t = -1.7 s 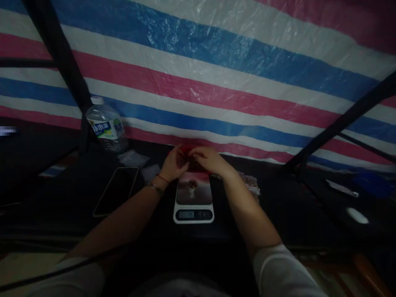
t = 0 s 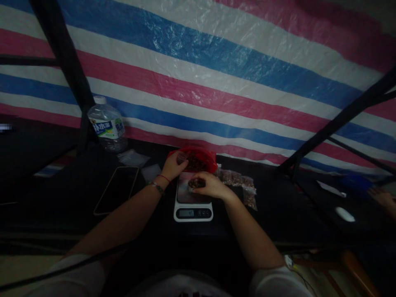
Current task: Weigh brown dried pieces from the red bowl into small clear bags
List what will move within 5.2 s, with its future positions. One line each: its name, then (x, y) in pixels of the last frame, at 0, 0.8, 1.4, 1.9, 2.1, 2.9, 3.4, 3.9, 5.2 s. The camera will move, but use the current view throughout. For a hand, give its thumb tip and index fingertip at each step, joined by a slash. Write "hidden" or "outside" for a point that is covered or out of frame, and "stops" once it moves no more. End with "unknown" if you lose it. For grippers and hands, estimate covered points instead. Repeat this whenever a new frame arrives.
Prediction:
small clear cup: (194, 184) (191, 153) (193, 158) (188, 182) stops
small clear zip bag: (181, 158) (181, 159) (183, 160) (175, 156) (180, 157) (189, 160) (189, 161) (191, 164) (190, 167)
left hand: (187, 161)/(186, 157) (188, 163)/(186, 153) (187, 166)/(188, 155) (180, 156)/(176, 147) (184, 160)/(180, 148) (190, 165)/(190, 158) (190, 162)/(190, 160) (186, 156)/(185, 157) (188, 158)/(188, 159)
right hand: (194, 193)/(191, 184) (190, 159)/(186, 148) (195, 164)/(186, 150) (191, 190)/(185, 180) (189, 160)/(186, 162) (198, 155)/(193, 154) (194, 157)/(193, 158) (195, 156)/(195, 157) (193, 158)/(192, 161)

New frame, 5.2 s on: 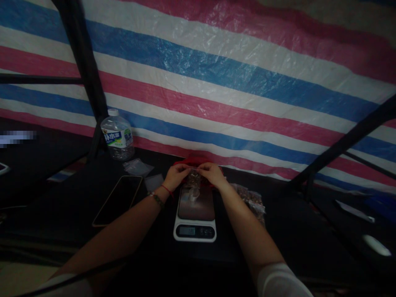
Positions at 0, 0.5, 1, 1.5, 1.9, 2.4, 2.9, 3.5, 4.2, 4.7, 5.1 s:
small clear zip bag: (194, 179) (193, 182) (194, 179) (192, 175) (208, 166) (252, 213) (257, 217) (265, 219) stops
small clear zip bag: hidden hidden hidden hidden (155, 184) (155, 184) (155, 184) (161, 185) (161, 186) (189, 154) (188, 160)
left hand: (191, 169)/(192, 170) (193, 171)/(193, 171) (192, 170)/(193, 170) (191, 168)/(191, 168) (189, 166)/(193, 169) (185, 163)/(188, 170) (175, 154)/(174, 160) (165, 193)/(158, 196) (161, 191)/(157, 196) (190, 155)/(191, 156) (190, 167)/(190, 168)
right hand: (197, 170)/(196, 172) (195, 171)/(194, 173) (196, 170)/(196, 172) (197, 168)/(196, 170) (217, 159)/(215, 160) (255, 201)/(254, 199) (242, 223)/(238, 212) (227, 211)/(217, 205) (186, 170)/(182, 167) (198, 164)/(192, 157) (191, 172)/(189, 163)

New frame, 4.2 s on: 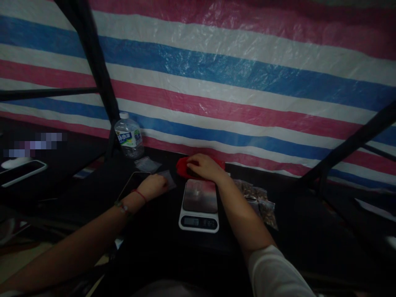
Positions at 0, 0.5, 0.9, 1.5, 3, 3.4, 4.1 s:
small clear zip bag: (167, 181) (191, 150) (191, 157) (190, 161) (193, 156) (194, 156) (198, 162)
left hand: (168, 185)/(164, 190) (192, 152)/(194, 153) (193, 163)/(194, 164) (195, 165)/(196, 166) (192, 165)/(192, 169) (192, 164)/(192, 169) (197, 172)/(200, 156)
right hand: (188, 165)/(185, 163) (200, 160)/(194, 153) (195, 168)/(192, 160) (197, 167)/(192, 167) (197, 164)/(196, 166) (198, 163)/(193, 163) (200, 165)/(198, 164)

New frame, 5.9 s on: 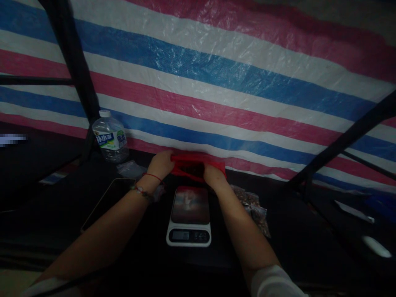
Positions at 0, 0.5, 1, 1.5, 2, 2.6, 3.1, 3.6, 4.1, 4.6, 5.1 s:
small clear cup: (189, 200) (189, 200) (189, 200) (188, 193) (188, 174) (187, 174) (186, 172) (184, 171) (187, 174) (186, 172) (185, 171)
left hand: (173, 161)/(175, 160) (188, 173)/(190, 176) (192, 178)/(193, 182) (190, 196)/(191, 192) (188, 177)/(190, 172) (191, 178)/(190, 174) (190, 176)/(191, 169) (187, 173)/(187, 166) (189, 178)/(190, 173) (189, 176)/(187, 170) (188, 174)/(186, 166)

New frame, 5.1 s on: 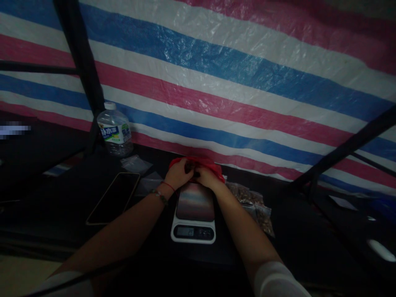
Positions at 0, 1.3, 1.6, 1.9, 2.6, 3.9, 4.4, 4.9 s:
small clear cup: (189, 167) (188, 168) (189, 169) (189, 170) (188, 168) (191, 167) (192, 196) (196, 197)
left hand: (193, 171)/(190, 162) (192, 170)/(193, 162) (191, 173)/(192, 165) (191, 174)/(192, 166) (191, 172)/(192, 164) (198, 174)/(197, 169) (197, 204)/(197, 194) (184, 200)/(186, 187)

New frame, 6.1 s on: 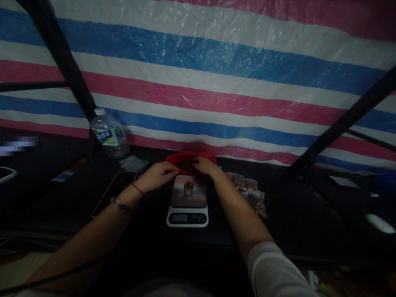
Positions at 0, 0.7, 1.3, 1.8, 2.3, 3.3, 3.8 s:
small clear cup: (189, 187) (189, 187) (189, 187) (188, 185) (194, 162) (195, 165) (192, 166)
small clear zip bag: hidden (158, 179) (166, 178) (171, 160) (170, 168) stops
left hand: (178, 173)/(180, 173) (158, 190)/(164, 172) (170, 184)/(173, 177) (177, 164)/(176, 157) (178, 172)/(180, 161) (177, 173)/(178, 168) (177, 171)/(179, 163)
right hand: (193, 165)/(189, 164) (194, 164)/(190, 163) (200, 173)/(188, 168) (194, 191)/(185, 187) (196, 168)/(194, 160) (195, 171)/(195, 166) (192, 172)/(191, 166)

